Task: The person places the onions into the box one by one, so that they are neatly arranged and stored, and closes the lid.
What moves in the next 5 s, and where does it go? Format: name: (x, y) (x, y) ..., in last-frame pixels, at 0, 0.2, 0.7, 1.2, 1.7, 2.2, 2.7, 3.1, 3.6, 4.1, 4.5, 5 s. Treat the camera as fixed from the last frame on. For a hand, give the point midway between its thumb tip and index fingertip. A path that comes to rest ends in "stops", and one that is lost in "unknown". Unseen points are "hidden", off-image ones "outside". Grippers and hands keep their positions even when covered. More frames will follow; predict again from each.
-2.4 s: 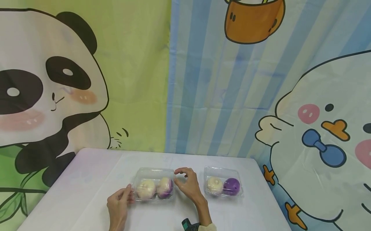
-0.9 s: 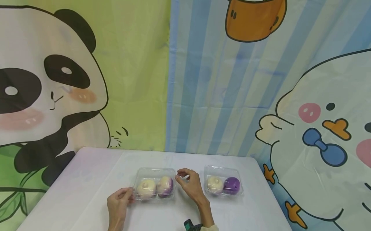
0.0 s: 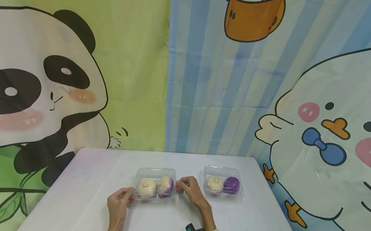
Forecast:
right hand: (175, 186) (175, 189) (174, 194) (174, 196) stops

